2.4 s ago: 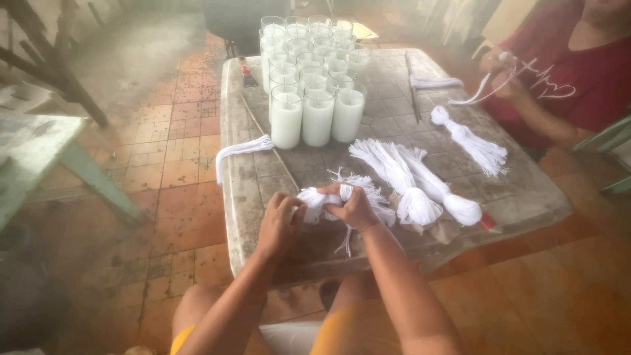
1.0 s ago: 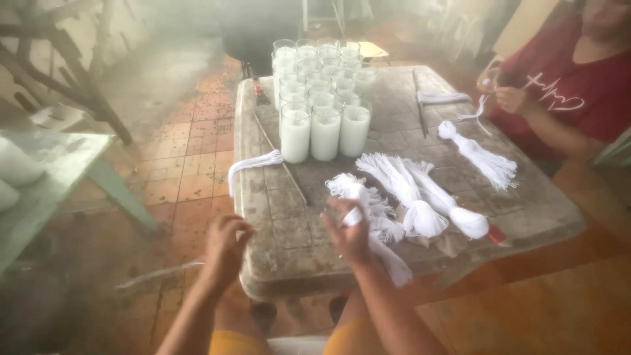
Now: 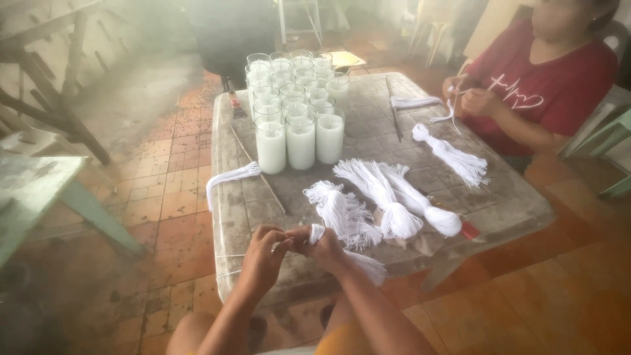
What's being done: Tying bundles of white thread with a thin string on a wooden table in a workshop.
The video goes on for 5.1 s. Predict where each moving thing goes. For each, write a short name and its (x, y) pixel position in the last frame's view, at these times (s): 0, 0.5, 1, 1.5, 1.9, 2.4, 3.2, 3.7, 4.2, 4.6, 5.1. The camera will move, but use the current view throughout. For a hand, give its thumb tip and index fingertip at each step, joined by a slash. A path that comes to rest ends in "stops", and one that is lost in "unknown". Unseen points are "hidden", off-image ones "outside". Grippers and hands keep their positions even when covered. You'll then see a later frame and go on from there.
looped white thread bundle: (330, 245) (328, 244) (321, 243) (318, 246) (331, 231) (330, 236) stops
thin white string: (258, 251) (259, 252) (249, 255) (292, 238) (288, 233) (278, 237) (280, 236) (289, 234) (293, 232) (288, 231) (269, 238)
left hand: (289, 240)/(288, 242) (288, 243)/(287, 244) (289, 248)/(283, 234) (286, 243)/(288, 244) (252, 254)/(252, 250) (217, 242)/(220, 238) (227, 246)/(228, 249) (269, 251)/(268, 252) (267, 245)/(266, 247) (261, 251)/(256, 251) (219, 261)/(219, 260)
right hand: (287, 244)/(284, 237) (287, 247)/(288, 245) (288, 246)/(288, 242) (304, 227)/(308, 235) (335, 204)/(334, 209) (339, 204)/(338, 208) (341, 210)/(340, 216) (340, 208)/(340, 214) (342, 208)/(342, 211) (344, 207)/(346, 212) (336, 211)/(338, 207)

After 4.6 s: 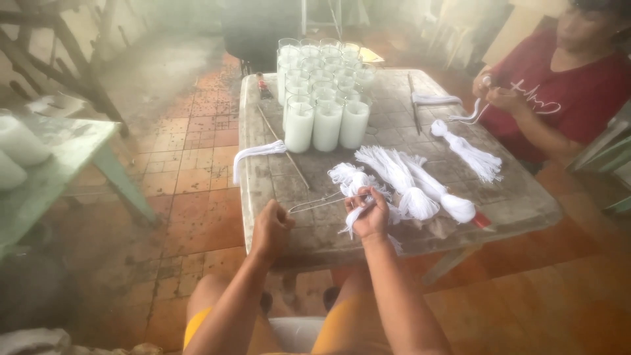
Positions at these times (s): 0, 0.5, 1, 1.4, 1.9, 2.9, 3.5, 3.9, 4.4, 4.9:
looped white thread bundle: (355, 214) (355, 213) (364, 219) (315, 262) (333, 249) (308, 267) (293, 286) (314, 260) (308, 267) (317, 270)
thin white string: (315, 203) (298, 206) (297, 233) (294, 267) (291, 262) (283, 252) (283, 251) (282, 251) (282, 259) (288, 264)
left hand: (289, 219)/(285, 218) (252, 223)/(252, 222) (238, 231)/(244, 223) (273, 235)/(270, 213) (201, 239)/(209, 224) (279, 255)/(279, 262) (298, 283)/(298, 278) (279, 255)/(281, 253) (281, 257)/(277, 257) (287, 267)/(283, 271)
right hand: (370, 185)/(371, 190) (362, 188)/(364, 186) (336, 214)/(338, 214) (297, 241)/(298, 243) (302, 252)/(311, 251) (291, 250)/(290, 249) (281, 261)/(282, 261) (289, 261)/(286, 263) (287, 262)/(284, 268) (288, 259)/(292, 259)

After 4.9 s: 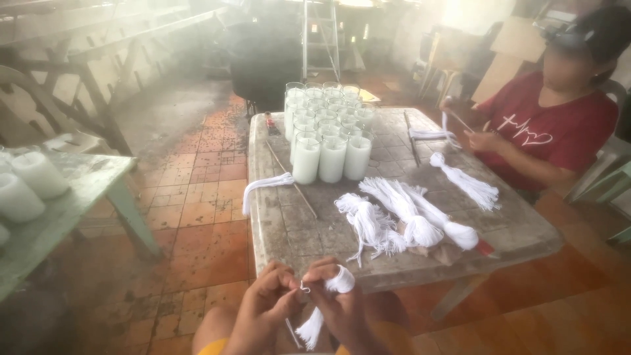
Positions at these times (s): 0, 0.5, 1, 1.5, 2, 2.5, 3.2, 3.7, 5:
looped white thread bundle: (331, 294) (333, 294) (335, 292) (328, 298) (317, 301) (316, 303) (340, 272) (390, 273) (361, 244)
frayed white thread bundle: (367, 223) (367, 223) (367, 223) (367, 223) (367, 223) (367, 223) (367, 223) (367, 223) (345, 238)
thin white string: (303, 289) (299, 286) (304, 286) (314, 289) (289, 320) hidden hidden hidden hidden
left hand: (302, 292)/(298, 296) (300, 287)/(297, 292) (299, 284)/(298, 290) (304, 291)/(306, 290) (305, 294)/(303, 297) (317, 304)/(316, 303) (314, 295)/(323, 292) (276, 290)/(285, 292) (298, 248)/(302, 243)
right hand: (303, 283)/(307, 283) (304, 285)/(304, 285) (313, 282)/(310, 290) (329, 280)/(325, 288) (293, 318)/(299, 321) (292, 344)/(276, 299) (348, 252)/(347, 219) (435, 251)/(466, 225) (344, 254)/(337, 240)

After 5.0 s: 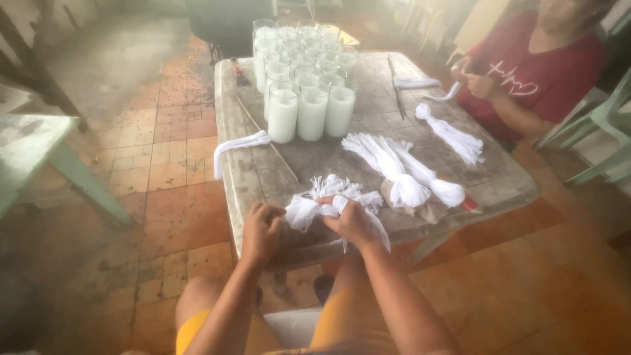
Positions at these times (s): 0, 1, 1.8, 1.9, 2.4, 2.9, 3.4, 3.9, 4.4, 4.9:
looped white thread bundle: (345, 208) (353, 205) (354, 207) (355, 206) (380, 207) (342, 233) (342, 248) (354, 233) stops
frayed white thread bundle: (328, 203) (329, 204) (330, 207) (331, 207) (347, 189) stops
thin white string: hidden hidden hidden hidden (243, 201) (278, 196) (292, 210) (308, 215) (313, 213) (292, 190)
left hand: (277, 216)/(282, 210) (287, 225)/(289, 218) (291, 221)/(291, 221) (289, 222)/(289, 222) (172, 233)/(175, 219) (287, 203)/(289, 210) (268, 210)/(258, 207) (235, 206)/(227, 203) (277, 220)/(279, 216) (263, 196)/(264, 198)
right hand: (327, 219)/(320, 205) (323, 215)/(323, 201) (325, 216)/(326, 202) (326, 218)/(327, 204) (357, 189)/(370, 176) (293, 215)/(293, 198) (311, 200)/(309, 219) (366, 183)/(368, 187) (377, 183)/(375, 187) (370, 183)/(368, 187)

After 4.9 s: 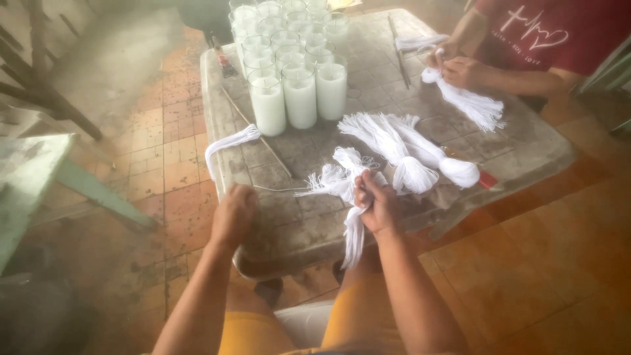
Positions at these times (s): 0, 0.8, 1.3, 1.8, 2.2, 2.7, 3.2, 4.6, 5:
looped white thread bundle: (354, 227) (351, 229) (307, 209) (312, 208) (309, 212) (304, 212) (305, 210) (274, 243) (289, 262)
thin white string: (281, 189) (277, 189) (257, 220) (277, 213) (262, 221) (282, 215) (272, 208) (266, 233) hidden
left hand: (252, 199)/(255, 201) (242, 193)/(239, 194) (237, 207)/(245, 198) (276, 215)/(283, 216) (282, 216)/(284, 212) (279, 218)/(280, 218) (269, 209)/(269, 210) (268, 229)/(270, 229) (288, 253)/(298, 242)
right hand: (365, 172)/(364, 177) (365, 180)/(366, 183) (275, 208)/(279, 205) (281, 209)/(285, 212) (278, 215)/(278, 214) (290, 210)/(285, 215) (283, 214)/(281, 215) (255, 271)/(245, 238) (278, 284)/(259, 223)

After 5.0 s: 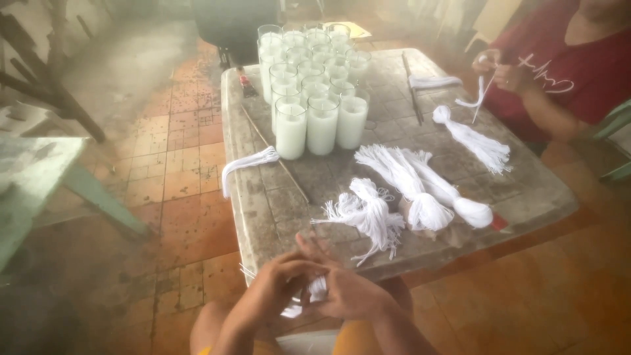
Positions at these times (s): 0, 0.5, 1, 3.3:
looped white thread bundle: (315, 290) (314, 303) (347, 249) (374, 243)
left hand: (315, 281)/(325, 270) (307, 298)/(302, 297) (326, 268)/(338, 267) unknown
right hand: (302, 313)/(287, 248) (302, 329)/(283, 289) (375, 235)/(367, 229) (375, 239)/(381, 224)

